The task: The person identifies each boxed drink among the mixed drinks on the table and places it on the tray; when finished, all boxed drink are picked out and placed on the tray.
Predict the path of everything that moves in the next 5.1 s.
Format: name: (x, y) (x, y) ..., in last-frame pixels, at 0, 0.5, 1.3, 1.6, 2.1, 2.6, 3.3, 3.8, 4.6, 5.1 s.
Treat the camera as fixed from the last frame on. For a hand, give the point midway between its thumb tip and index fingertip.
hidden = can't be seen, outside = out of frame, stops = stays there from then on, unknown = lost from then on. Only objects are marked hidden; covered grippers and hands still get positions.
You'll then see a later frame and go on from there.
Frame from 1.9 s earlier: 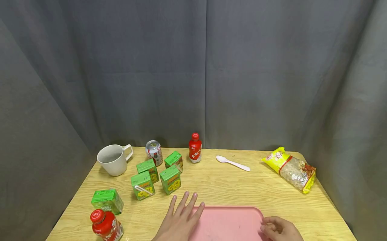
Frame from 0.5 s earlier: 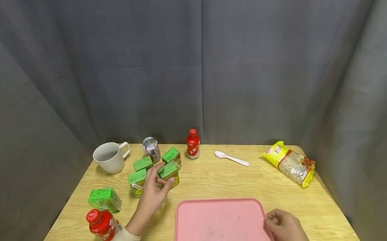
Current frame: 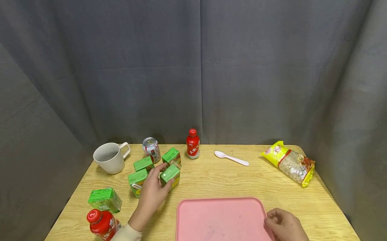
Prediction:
green chrysanthemum tea carton: (171, 176) (172, 176) (175, 179) (182, 183) (191, 190) (192, 192) stops
left hand: (173, 169) (178, 171) (179, 171) (187, 176) (196, 184) (197, 188) (199, 189) (199, 190) (168, 169) (149, 172)
right hand: (262, 213) (262, 213) (262, 201) (259, 201) stops

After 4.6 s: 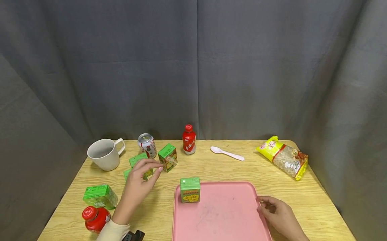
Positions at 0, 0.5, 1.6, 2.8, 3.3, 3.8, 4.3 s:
green chrysanthemum tea carton with straw: (128, 175) (137, 180) (140, 181) (141, 182) (142, 183) (146, 179) (164, 165)
left hand: (164, 165) (145, 169) (146, 173) (149, 172) (150, 171) (154, 170) (172, 156)

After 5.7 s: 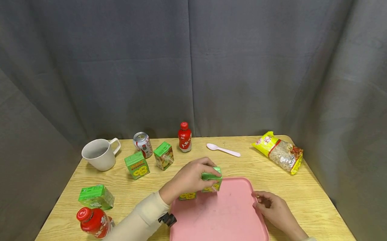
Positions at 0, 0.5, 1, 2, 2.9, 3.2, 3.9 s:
green chrysanthemum tea carton with straw: (212, 180) (212, 183) (213, 186) (214, 190) stops
left hand: (218, 177) (218, 180) (218, 181) (156, 151) (145, 160) stops

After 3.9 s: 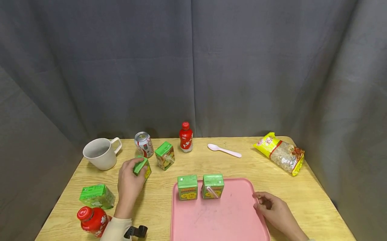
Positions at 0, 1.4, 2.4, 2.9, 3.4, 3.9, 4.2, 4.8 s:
green chrysanthemum tea carton: (142, 168) (219, 152) (244, 183) (241, 184) (241, 184) (238, 184) stops
left hand: (148, 160) (225, 145) (248, 176) (245, 178) (245, 178) (239, 166) (213, 149) (171, 145)

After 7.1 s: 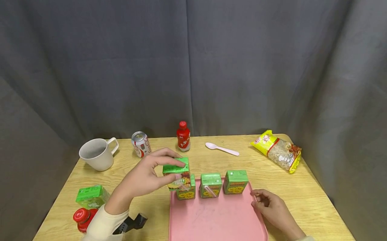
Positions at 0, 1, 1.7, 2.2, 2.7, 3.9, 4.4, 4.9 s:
green and brown drink carton: (178, 174) (191, 210) (188, 211) stops
bright green juice carton: (93, 197) (93, 197) (93, 197) (93, 197) (93, 197) (96, 195) (95, 195) (78, 191)
left hand: (183, 170) (197, 208) (194, 208) (177, 192) (111, 179) (101, 185) (105, 185) (88, 179)

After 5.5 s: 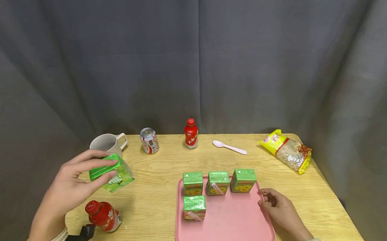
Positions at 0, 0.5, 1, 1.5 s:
bright green juice carton: (112, 173) (188, 196) (215, 190) (223, 193)
left hand: (119, 168) (194, 186) (221, 182) (231, 188)

